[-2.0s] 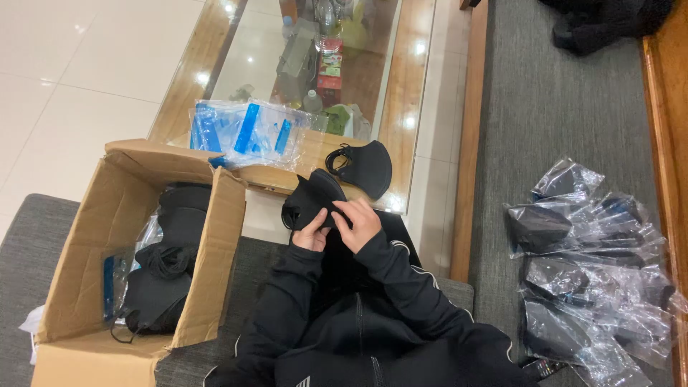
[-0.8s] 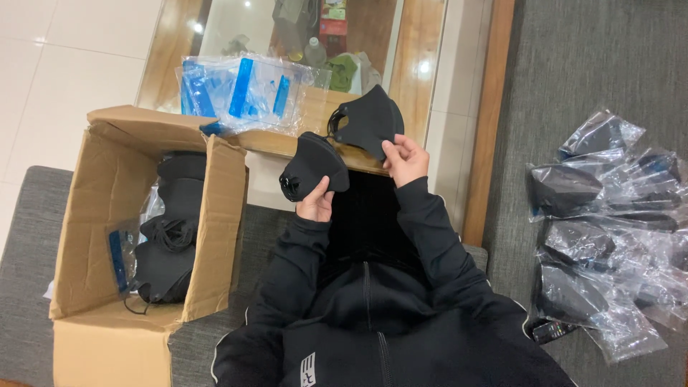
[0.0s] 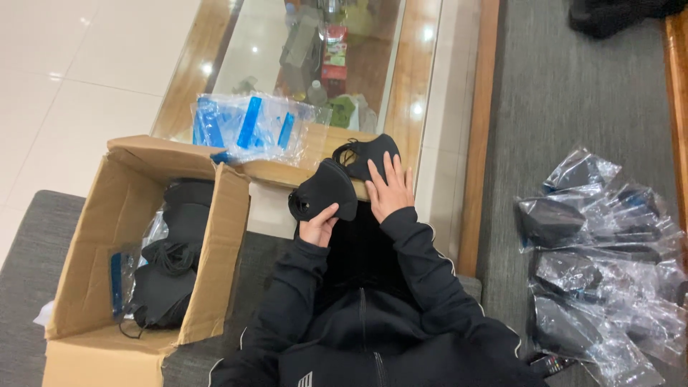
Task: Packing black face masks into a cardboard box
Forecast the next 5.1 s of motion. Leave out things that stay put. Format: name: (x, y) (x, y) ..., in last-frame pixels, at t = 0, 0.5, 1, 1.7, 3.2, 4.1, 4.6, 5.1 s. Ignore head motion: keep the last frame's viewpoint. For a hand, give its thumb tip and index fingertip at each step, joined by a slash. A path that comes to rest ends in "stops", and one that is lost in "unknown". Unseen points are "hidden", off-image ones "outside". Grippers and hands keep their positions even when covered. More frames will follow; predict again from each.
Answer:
stack of black face masks: (326, 192) (327, 194) (329, 197) (329, 207) (318, 193) (320, 193) (323, 194) (332, 200)
black face mask: hidden hidden hidden (329, 213) (362, 159) (376, 166) stops
left hand: (337, 204)/(325, 187) (337, 207)/(323, 190) (342, 208)/(328, 191) (351, 214)/(338, 195) (327, 207)/(318, 194) (332, 204)/(317, 187) (335, 206)/(320, 188) (346, 215)/(330, 192)
right hand: (367, 181)/(368, 160) (368, 182)/(371, 161) (345, 199)/(352, 166) (347, 190)/(343, 179) (381, 182)/(382, 177) (358, 182)/(359, 159) (358, 185)/(359, 162) (347, 193)/(354, 162)

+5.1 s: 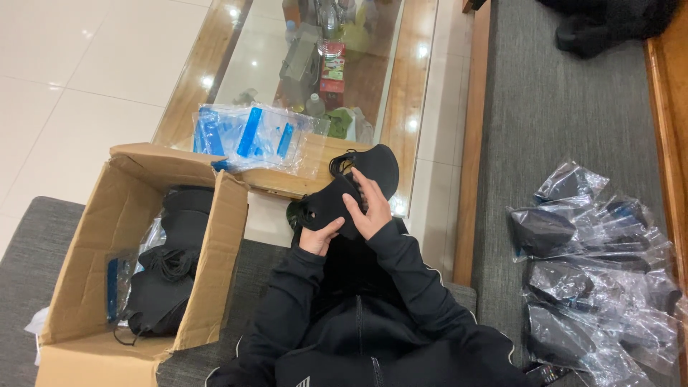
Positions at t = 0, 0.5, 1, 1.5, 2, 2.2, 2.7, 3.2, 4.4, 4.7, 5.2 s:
black face mask: (330, 204) (330, 209) (326, 208) (317, 204) (321, 193) (352, 171) (371, 168) stops
left hand: (344, 219)/(328, 197) (349, 221)/(335, 201) (347, 219)/(333, 201) (335, 213)/(325, 199) (335, 212)/(320, 195) (329, 209)/(318, 195) (326, 208)/(316, 192) (332, 211)/(319, 194) (346, 223)/(329, 208) (350, 223)/(333, 209) (352, 230)/(341, 216)
right hand: (345, 196)/(352, 167) (346, 197)/(343, 179) (341, 203)/(342, 196) (342, 210)/(338, 202) (350, 202)/(343, 199) (369, 187)/(372, 186) (389, 182)/(398, 170) (383, 183)/(388, 168) (349, 213)/(358, 180) (349, 211)/(358, 176) (351, 192)/(348, 192)

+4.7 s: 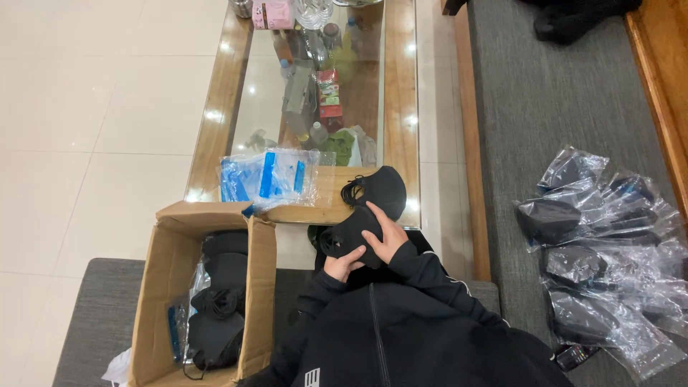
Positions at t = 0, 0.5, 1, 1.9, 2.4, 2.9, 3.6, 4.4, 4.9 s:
stack of black face masks: (348, 234) (349, 238) (337, 230) (321, 228) (324, 225) (338, 228) (342, 225) (341, 235) (333, 227)
black face mask: (348, 234) (346, 235) (333, 236) (365, 177) (366, 168) stops
black face mask: hidden hidden hidden hidden hidden hidden (342, 224) (341, 232) (328, 229)
left hand: (368, 241)/(351, 230) (371, 247)/(358, 235) (353, 236)/(336, 229) (333, 234)/(331, 239) (339, 228)/(327, 242) (352, 235)/(342, 238) (360, 236)/(350, 227) (361, 243)/(351, 234) (348, 233)/(338, 230)
right hand: (365, 233)/(368, 201) (364, 216)/(362, 217) (356, 238)/(355, 227) (386, 203)/(390, 197) (387, 198)/(397, 178) (367, 210)/(365, 188) (356, 214)/(365, 183) (357, 213)/(357, 210) (351, 228)/(348, 223)

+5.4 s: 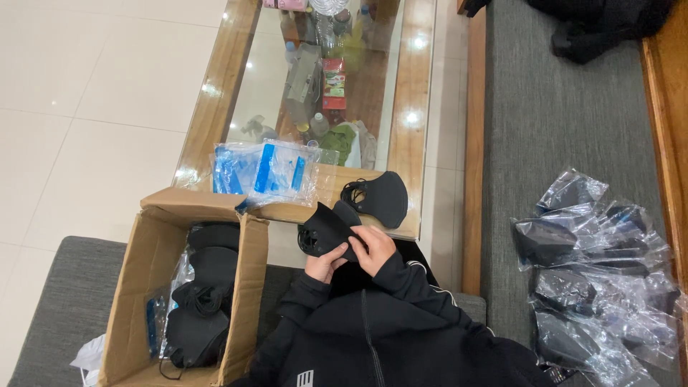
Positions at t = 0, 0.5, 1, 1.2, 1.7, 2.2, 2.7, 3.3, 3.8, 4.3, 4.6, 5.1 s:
stack of black face masks: (331, 229) (328, 239) (317, 233) (317, 233) (321, 233) (327, 234) (338, 235) (347, 240) (347, 243) (334, 235) (333, 233) (332, 240)
black face mask: (326, 230) (332, 226) (364, 191) (356, 192) (379, 191) stops
black face mask: hidden hidden hidden hidden hidden hidden hidden (347, 240) (348, 241) (331, 234) (330, 231) (337, 223)
left hand: (349, 241)/(336, 232) (344, 241)/(326, 235) (330, 236)/(318, 235) (330, 237)/(318, 231) (333, 239)/(322, 233) (340, 241)/(327, 232) (353, 244)/(336, 233) (362, 250)/(345, 236) (365, 253)/(354, 242) (354, 240)/(334, 231) stops
right hand: (350, 238)/(350, 229) (361, 228)/(356, 223) (380, 209)/(383, 200) (371, 213)/(376, 197) (393, 208)/(402, 194) (393, 209)/(400, 189) (394, 208)/(397, 192) (364, 217)/(366, 198) (364, 218)/(363, 215) (352, 235)/(353, 226) (355, 232)/(355, 228) (354, 233)/(349, 229)

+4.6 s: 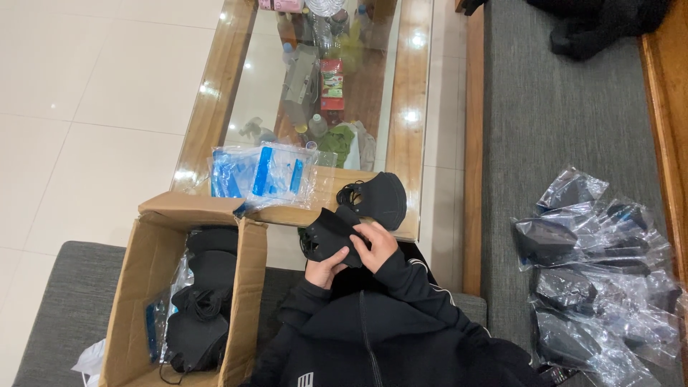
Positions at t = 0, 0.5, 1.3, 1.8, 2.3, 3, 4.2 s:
stack of black face masks: (332, 235) (331, 242) (318, 235) (327, 238) (337, 237) (345, 241) (339, 246)
black face mask: (328, 234) (335, 226) (373, 194) (377, 194) stops
left hand: (350, 244)/(333, 233) (350, 246)/(330, 235) (330, 240)/(319, 234) (341, 246)/(329, 237) (351, 246)/(335, 234) (362, 253)/(347, 241) (356, 251)/(345, 241)
right hand: (353, 235)/(354, 230) (352, 236)/(347, 233) (389, 208)/(395, 206) (390, 209)/(399, 194) (385, 207)/(388, 194) (360, 226)/(358, 209) (354, 237)/(346, 232)

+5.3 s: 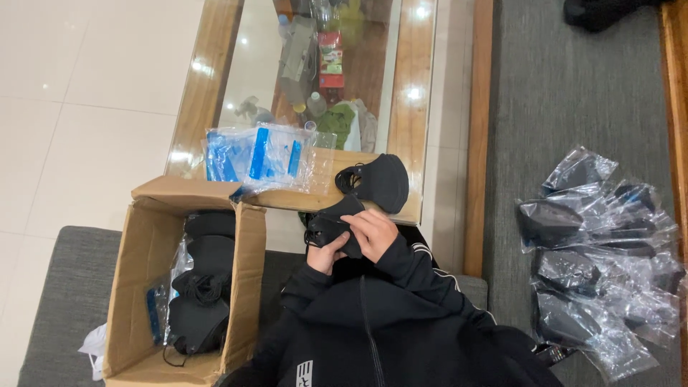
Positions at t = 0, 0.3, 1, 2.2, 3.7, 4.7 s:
stack of black face masks: (333, 230) (335, 232) (325, 223) (338, 222) (339, 231) (322, 220)
black face mask: (337, 214) (341, 210) (374, 181) (376, 178) (382, 180) (382, 180)
black face mask: hidden hidden hidden hidden (339, 225) (355, 209)
left hand: (353, 231)/(345, 224) (358, 234)/(347, 223) (343, 229)/(325, 222) (353, 228)/(340, 217) (358, 231)/(350, 223) (340, 228)/(326, 222)
right hand: (354, 224)/(343, 218) (358, 220)/(348, 213) (391, 186)/(400, 177) (390, 185)/(394, 175) (356, 216)/(359, 209) (374, 210)/(362, 207)

